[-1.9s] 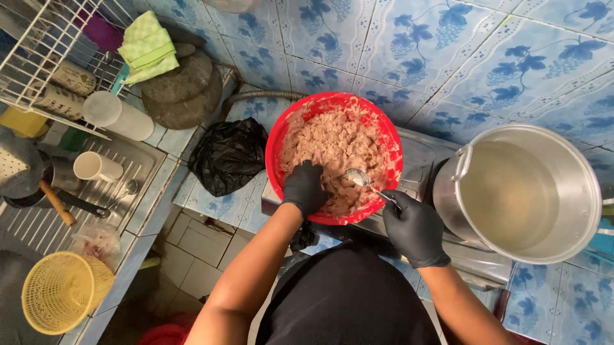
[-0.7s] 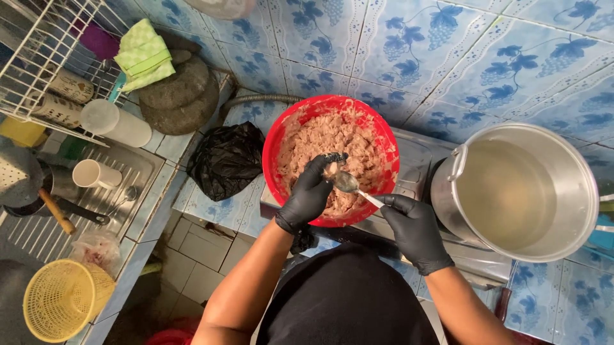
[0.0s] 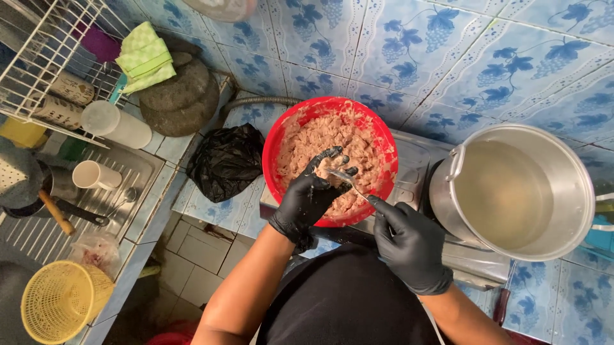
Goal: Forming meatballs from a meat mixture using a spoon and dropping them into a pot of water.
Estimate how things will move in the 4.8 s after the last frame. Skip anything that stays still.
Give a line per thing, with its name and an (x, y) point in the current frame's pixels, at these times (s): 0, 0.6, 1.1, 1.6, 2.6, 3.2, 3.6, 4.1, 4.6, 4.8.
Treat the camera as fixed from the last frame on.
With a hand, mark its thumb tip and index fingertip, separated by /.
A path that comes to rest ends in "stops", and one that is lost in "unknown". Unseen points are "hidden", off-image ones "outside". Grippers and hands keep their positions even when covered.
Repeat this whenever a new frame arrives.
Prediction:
metal spoon: (353, 185) (348, 189) (365, 184) (360, 182) (357, 187) (370, 184) (354, 204) (362, 197) (352, 192) (359, 186)
pink raw meatball: (330, 169) (330, 170) (330, 174) (333, 174) (329, 182) (326, 183) (338, 186) (334, 185) (320, 181) (321, 179)
left hand: (326, 178)/(339, 151) (319, 161)/(336, 151) (321, 158)/(335, 158) (322, 158)/(344, 142) (311, 157)/(343, 146) (319, 158)/(339, 144) (321, 185)/(332, 154) (355, 196)/(334, 155) (340, 193)/(335, 174) (316, 179)/(334, 163)
right hand: (385, 214)/(372, 198) (383, 215)/(369, 200) (398, 212)/(392, 203) (388, 210)/(380, 199) (390, 215)/(379, 199) (398, 218)/(389, 200) (376, 226)/(367, 214) (389, 221)/(380, 207) (384, 221)/(373, 205) (388, 218)/(377, 201)

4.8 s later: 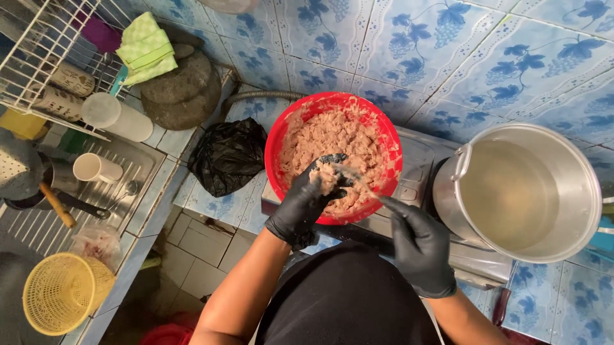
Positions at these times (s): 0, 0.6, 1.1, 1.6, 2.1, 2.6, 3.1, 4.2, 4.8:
metal spoon: (364, 184) (358, 186) (354, 193) (355, 200) (361, 192) (354, 192) (352, 187) (375, 187) (378, 185)
pink raw meatball: (324, 176) (321, 183) (324, 189) (323, 186) (330, 184) (333, 183) (331, 185) (345, 188) (350, 183)
left hand: (320, 176)/(338, 160) (304, 153)/(341, 153) (301, 154)/(343, 142) (304, 151)/(341, 143) (325, 159)/(329, 155) (310, 153)/(349, 151) (302, 153)/(344, 135) (335, 155)/(361, 154) (314, 152)/(354, 130)
right hand: (393, 217)/(382, 199) (390, 217)/(377, 198) (373, 221)/(368, 199) (376, 233)/(368, 212) (380, 222)/(376, 203) (370, 221)/(366, 200) (375, 227)/(367, 198) (397, 227)/(389, 204) (396, 224)/(387, 198)

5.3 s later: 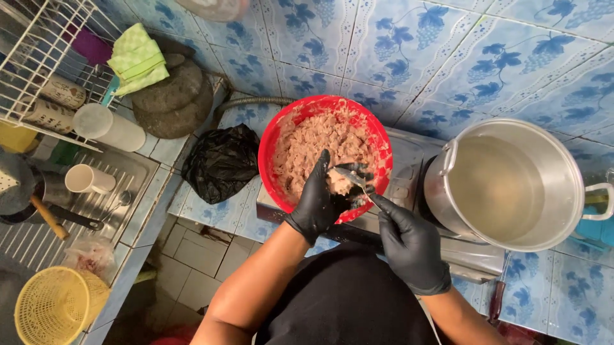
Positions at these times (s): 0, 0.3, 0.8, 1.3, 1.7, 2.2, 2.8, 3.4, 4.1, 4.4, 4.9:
metal spoon: (363, 187) (365, 189) (381, 178) (379, 188) (411, 163) (373, 189) (381, 207) (456, 210) (522, 209) (500, 217) (515, 229)
pink raw meatball: (341, 181) (343, 188) (338, 183) (338, 189) (332, 186) (347, 183) (371, 188) (440, 198) (464, 196) (495, 191) (507, 206)
left hand: (327, 150)/(361, 163) (339, 154)/(367, 167) (334, 166)/(344, 160) (310, 150)/(352, 136) (331, 165)/(332, 166) (307, 151)/(355, 130) (356, 195)/(362, 144) (436, 164)/(464, 163) (469, 175)/(474, 170) (513, 195)/(528, 170) (514, 236)/(510, 175)
right hand: (383, 219)/(376, 195) (390, 216)/(382, 198) (403, 218)/(399, 196) (402, 224)/(395, 203) (434, 204)/(430, 183) (398, 223)/(386, 200) (398, 229)/(386, 217) (476, 248)/(475, 221) (537, 256)/(536, 233) (515, 255)/(509, 227) (533, 263)/(522, 245)

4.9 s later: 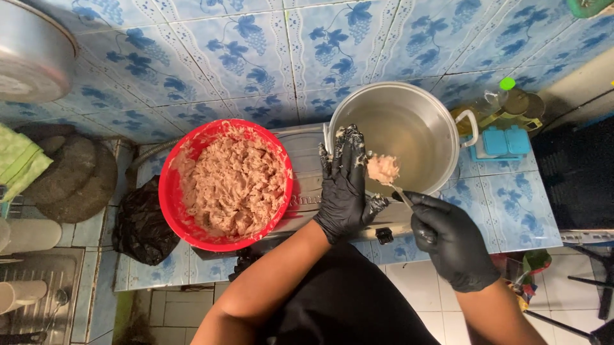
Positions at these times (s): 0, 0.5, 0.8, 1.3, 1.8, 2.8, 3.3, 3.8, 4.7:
metal spoon: (395, 187) (392, 155) (382, 152) (378, 144) (273, 191) (246, 209) (243, 212) (237, 199) (238, 199)
pink raw meatball: (382, 169) (378, 152) (371, 153) hidden hidden hidden hidden hidden hidden
left hand: (385, 197)/(362, 144) (337, 182)/(329, 155) (289, 178)/(297, 164) (251, 187)/(233, 175) (247, 220)/(230, 198) (229, 220)/(228, 205) (229, 219)/(224, 204) (225, 209)/(214, 193) (218, 208)/(210, 193)
right hand: (417, 211)/(406, 198) (405, 159)/(402, 159) (394, 158)/(393, 158) (399, 162)/(390, 167) (292, 198)/(291, 198) (258, 218)/(256, 213) (251, 213)/(245, 211) (250, 203)/(247, 197) (256, 201)/(250, 196)

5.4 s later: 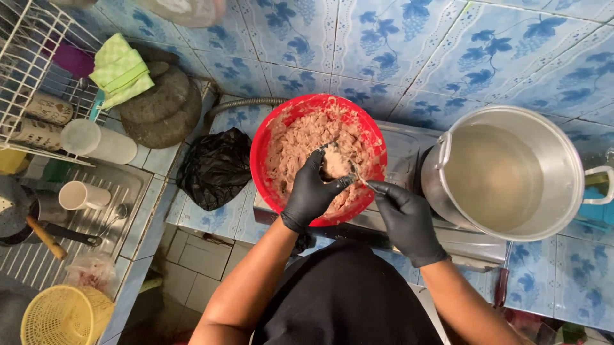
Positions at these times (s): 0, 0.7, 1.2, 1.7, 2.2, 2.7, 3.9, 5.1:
metal spoon: (359, 177) (356, 179) (353, 180) (355, 185) (358, 177) (352, 187) (344, 187) (347, 190)
pink raw meatball: (336, 162) (329, 168) (330, 171) (327, 171) (333, 169) (330, 172) (322, 173) (321, 178)
left hand: (352, 173)/(327, 145) (334, 169)/(333, 150) (320, 152)/(336, 156) (314, 152)/(338, 157) (320, 160)/(338, 147) (305, 154)/(337, 146) (299, 152)/(331, 141) (288, 154)/(327, 148)
right hand: (378, 191)/(368, 179) (382, 202)/(373, 192) (381, 203)/(373, 195) (382, 207)/(374, 198) (382, 205)/(376, 190) (378, 213)/(370, 198) (371, 209)/(364, 197) (378, 214)/(374, 205)

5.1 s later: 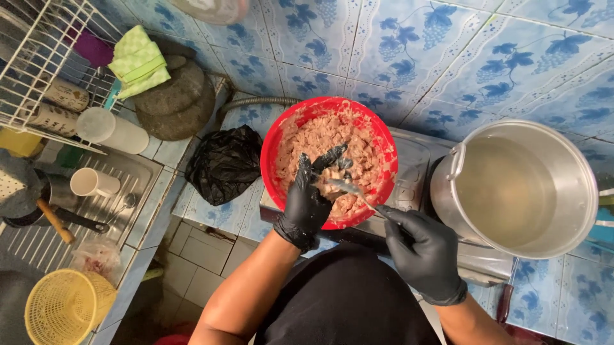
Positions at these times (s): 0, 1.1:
left hand: (302, 155)/(340, 151) (323, 168)/(337, 159)
right hand: (388, 221)/(385, 212) (368, 222)/(366, 209)

